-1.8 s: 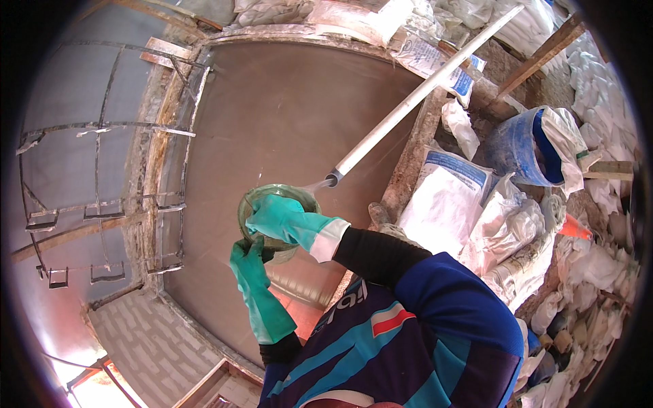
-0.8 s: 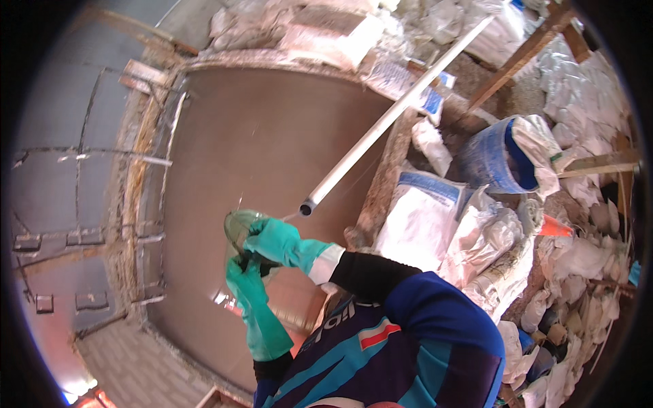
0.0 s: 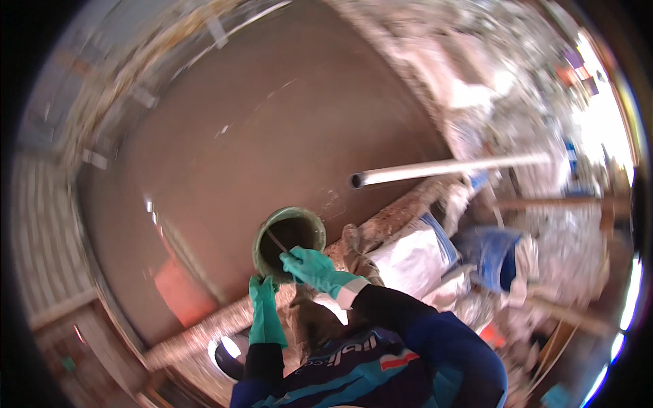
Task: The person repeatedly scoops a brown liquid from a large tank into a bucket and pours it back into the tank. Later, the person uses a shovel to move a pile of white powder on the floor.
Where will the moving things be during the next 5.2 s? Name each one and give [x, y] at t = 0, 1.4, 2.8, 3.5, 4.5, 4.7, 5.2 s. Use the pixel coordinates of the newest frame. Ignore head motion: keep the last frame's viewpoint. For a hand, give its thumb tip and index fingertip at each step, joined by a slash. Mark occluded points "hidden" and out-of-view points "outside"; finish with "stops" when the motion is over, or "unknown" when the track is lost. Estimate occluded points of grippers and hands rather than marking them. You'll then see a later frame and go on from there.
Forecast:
green plastic bucket: [289, 243] [300, 225] [337, 224] [343, 211] stops
left hand: [270, 276]/[266, 274] [284, 252]/[276, 254] [303, 253]/[298, 253] [308, 241]/[302, 239] [304, 239]/[300, 237] stops
right hand: [285, 260]/[291, 261] [315, 216]/[315, 220] [333, 239]/[336, 237] [341, 222]/[341, 221] [338, 218]/[336, 215] stops

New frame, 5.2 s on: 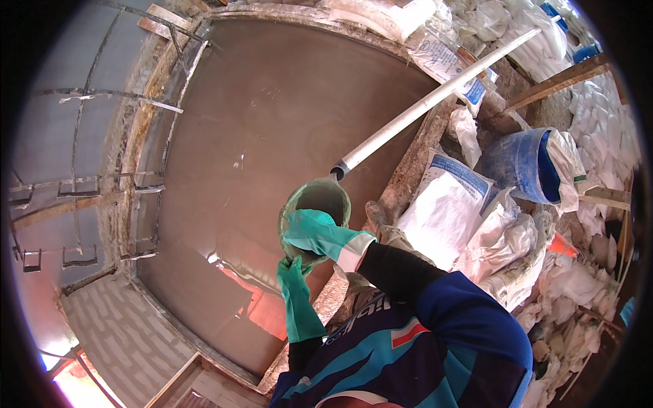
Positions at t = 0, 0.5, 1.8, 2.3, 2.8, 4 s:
green plastic bucket: [314, 219] [311, 221] [302, 224] [299, 224] [296, 221] [302, 205]
left hand: [297, 256]/[295, 256] [291, 258]/[288, 256] [276, 257]/[274, 254] [272, 253]/[270, 251] [269, 249]/[266, 247] [280, 225]/[273, 223]
right hand: [301, 241]/[298, 238] [298, 244]/[297, 240] [287, 244]/[285, 238] [287, 238]/[284, 232] [281, 234]/[280, 229] [292, 208]/[294, 206]

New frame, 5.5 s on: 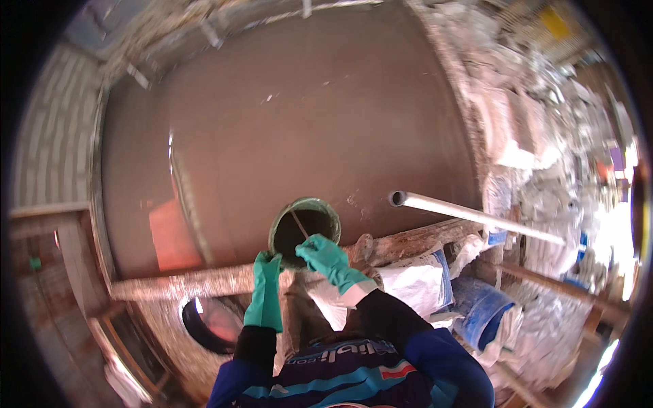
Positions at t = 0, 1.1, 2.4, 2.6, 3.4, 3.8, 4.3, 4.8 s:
green plastic bucket: [304, 232] [301, 223] [345, 206] [350, 207] [360, 207] [366, 209] [368, 211] [367, 216]
left hand: [279, 256]/[274, 253] [307, 228]/[302, 229] [322, 200]/[319, 200] [323, 191]/[322, 190] [339, 182]/[336, 177] [350, 185]/[347, 181] [353, 183]/[349, 180] [356, 182]/[351, 175]
right hand: [299, 249]/[305, 251] [317, 213]/[316, 219] [346, 199]/[346, 203] [364, 192]/[363, 197] [384, 183]/[386, 188] [395, 183]/[398, 184] [397, 192]/[396, 187] [403, 204]/[400, 206]

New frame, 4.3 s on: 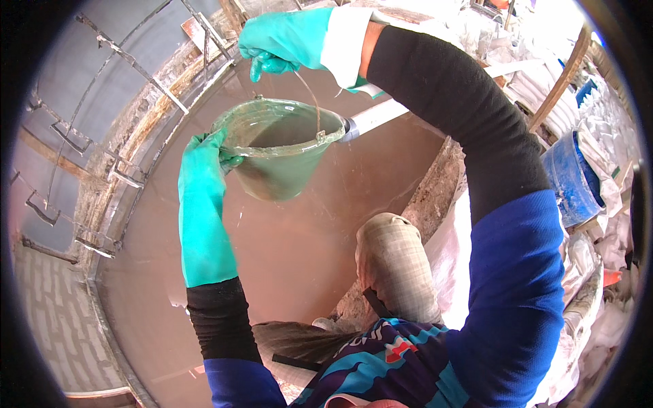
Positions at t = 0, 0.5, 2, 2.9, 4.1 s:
green plastic bucket: [278, 147] [270, 145] [265, 135] [263, 125] [269, 120]
left hand: [222, 130]/[220, 135] [215, 119]/[212, 124] [215, 97]/[217, 101] [211, 81]/[214, 86] [229, 69]/[227, 71]
right hand: [245, 55]/[251, 63] [234, 31]/[239, 42] [259, 39]/[268, 37] [285, 24]/[288, 18] [302, 23]/[300, 18]

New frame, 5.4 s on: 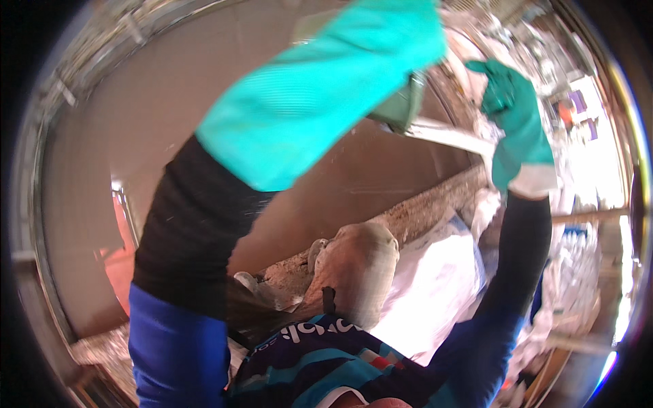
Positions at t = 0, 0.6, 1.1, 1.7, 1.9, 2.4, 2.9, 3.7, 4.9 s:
green plastic bucket: [386, 90] [284, 70] [222, 200] [231, 234] [270, 216] [290, 175] [309, 127] [356, 107] [369, 88]
left hand: [427, 33]/[412, 26] [241, 70]/[234, 76] [205, 208]/[205, 214] [249, 230]/[244, 231] [251, 218]/[248, 220] [252, 192]/[250, 192] [238, 102]/[236, 100] [285, 53]/[280, 50] outside/[302, 1]
right hand: [497, 73]/[484, 64] [341, 17]/[327, 23] [228, 178]/[227, 191] [272, 219]/[273, 223] [287, 201]/[289, 207] [278, 156]/[279, 165] [344, 18]/[340, 31] [465, 17]/[448, 23] [513, 6]/[491, 15]

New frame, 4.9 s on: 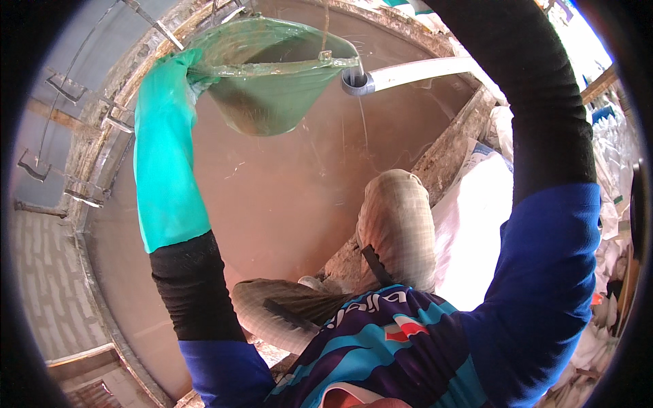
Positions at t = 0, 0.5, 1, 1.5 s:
green plastic bucket: [270, 74] [256, 70] [250, 64] [243, 62]
left hand: [191, 50]/[195, 51] [178, 42]/[181, 43] [180, 31]/[185, 32] [165, 25]/[171, 25]

